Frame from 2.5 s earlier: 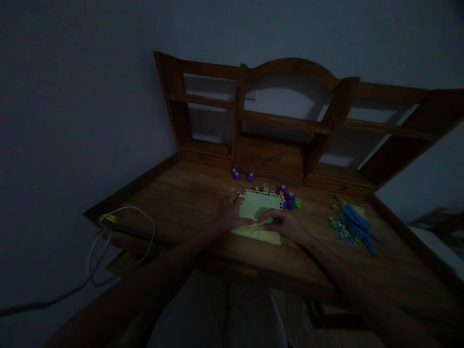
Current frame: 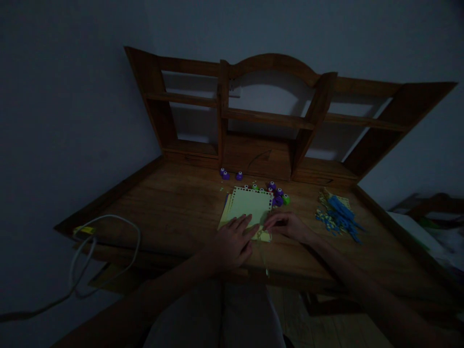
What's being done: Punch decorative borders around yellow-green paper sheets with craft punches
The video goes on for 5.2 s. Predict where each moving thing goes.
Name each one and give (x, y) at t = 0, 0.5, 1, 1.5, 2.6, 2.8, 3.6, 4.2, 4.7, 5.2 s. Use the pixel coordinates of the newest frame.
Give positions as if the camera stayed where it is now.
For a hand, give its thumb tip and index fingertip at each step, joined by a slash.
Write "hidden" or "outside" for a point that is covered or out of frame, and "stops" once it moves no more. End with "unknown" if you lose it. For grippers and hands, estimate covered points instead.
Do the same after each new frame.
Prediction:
perforated green paper strip: (264, 253) (294, 244) (340, 214) hidden hidden hidden hidden hidden hidden hidden
left hand: (251, 246)/(262, 228) (252, 245)/(261, 227) (255, 231)/(255, 224) (247, 222)/(256, 216) (237, 236)/(240, 216) (240, 230)/(239, 227) (245, 227)/(242, 229) (248, 227)/(237, 229) (250, 228)/(242, 222) (239, 232)/(240, 220)
right hand: (270, 232)/(267, 229) (290, 229)/(287, 224) (345, 215)/(344, 211) (352, 213)/(354, 204) (258, 224)/(252, 219) (255, 230)/(252, 220) (255, 226)/(255, 225) (253, 229)/(254, 226) (255, 229)/(258, 220) (264, 228)/(264, 218)

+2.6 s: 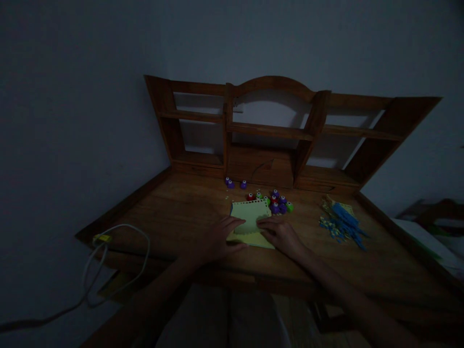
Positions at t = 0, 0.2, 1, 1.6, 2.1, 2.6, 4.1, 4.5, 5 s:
left hand: (243, 243)/(246, 224) (246, 238)/(245, 234) (251, 234)/(248, 237) (254, 235)/(243, 236) (256, 236)/(248, 229) (245, 240)/(246, 228) (254, 239)/(246, 227) (241, 241)/(243, 228) (258, 238)/(243, 230)
right hand: (263, 231)/(257, 227) (261, 237)/(257, 227) (260, 234)/(260, 233) (258, 236)/(260, 234) (260, 236)/(262, 227) (269, 235)/(269, 225) (261, 234)/(268, 228) (265, 238)/(269, 225) (281, 239)/(275, 224)

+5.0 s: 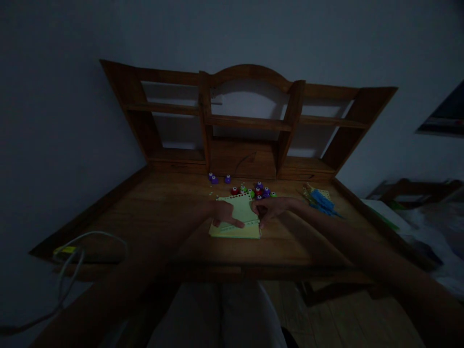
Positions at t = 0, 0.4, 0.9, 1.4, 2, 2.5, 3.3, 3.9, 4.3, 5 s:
left hand: (243, 230)/(229, 224) (242, 231)/(233, 220) (231, 234)/(228, 223) unknown
right hand: (265, 229)/(260, 215) (262, 226)/(260, 216) (247, 223)/(256, 218) (246, 232)/(251, 220) (257, 230)/(258, 220) (238, 221)/(238, 218) (222, 232)/(221, 230) (221, 232)/(219, 228) (224, 233)/(222, 229) (225, 235)/(223, 230)

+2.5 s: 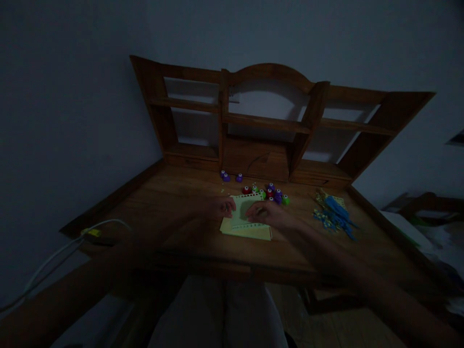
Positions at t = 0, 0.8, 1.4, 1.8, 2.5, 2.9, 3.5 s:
right hand: (250, 220)/(249, 218) (233, 230)/(232, 227) (233, 229)/(230, 226) (236, 231)/(233, 227) (237, 233)/(234, 228) stops

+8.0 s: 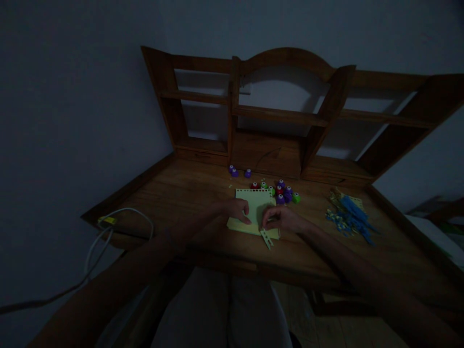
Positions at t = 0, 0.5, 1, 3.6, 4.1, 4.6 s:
perforated green paper strip: (266, 238) (256, 236) (257, 231) (271, 247) (347, 219) hidden
right hand: (265, 230)/(263, 227) (263, 225)/(260, 220) (260, 224)/(259, 222) (285, 230)/(283, 228) (352, 217)/(351, 214) unknown

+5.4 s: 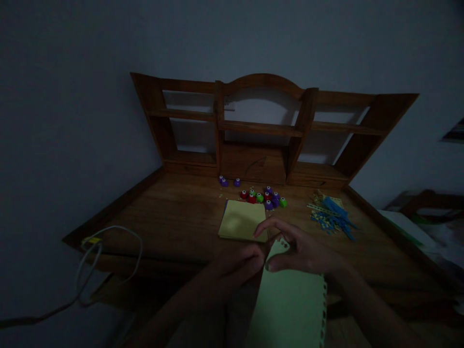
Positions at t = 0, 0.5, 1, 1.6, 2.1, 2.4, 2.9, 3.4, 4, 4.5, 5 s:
light green paper sheet: (288, 300) (287, 306) (289, 308) (286, 311) (292, 319) (294, 321) (297, 326) (299, 330) (300, 337) (279, 299) (269, 257)
left hand: (261, 259)/(262, 274) (264, 278)/(265, 286) (266, 284)/(268, 291) (265, 288)/(267, 294) (261, 299)/(266, 304) (263, 299)/(267, 307) (265, 303)/(268, 309) (260, 302)/(267, 309) (259, 304)/(266, 310) (201, 239)/(199, 239) (268, 260)/(260, 251)
right hand: (272, 273)/(258, 235) (274, 287)/(257, 246) (276, 289)/(258, 247) (278, 300)/(254, 248) (273, 307)/(253, 260) (276, 312)/(258, 266) (276, 317)/(257, 271) (275, 310)/(258, 272) (276, 317)/(258, 277) (280, 257)/(288, 215) (281, 244)/(279, 239)

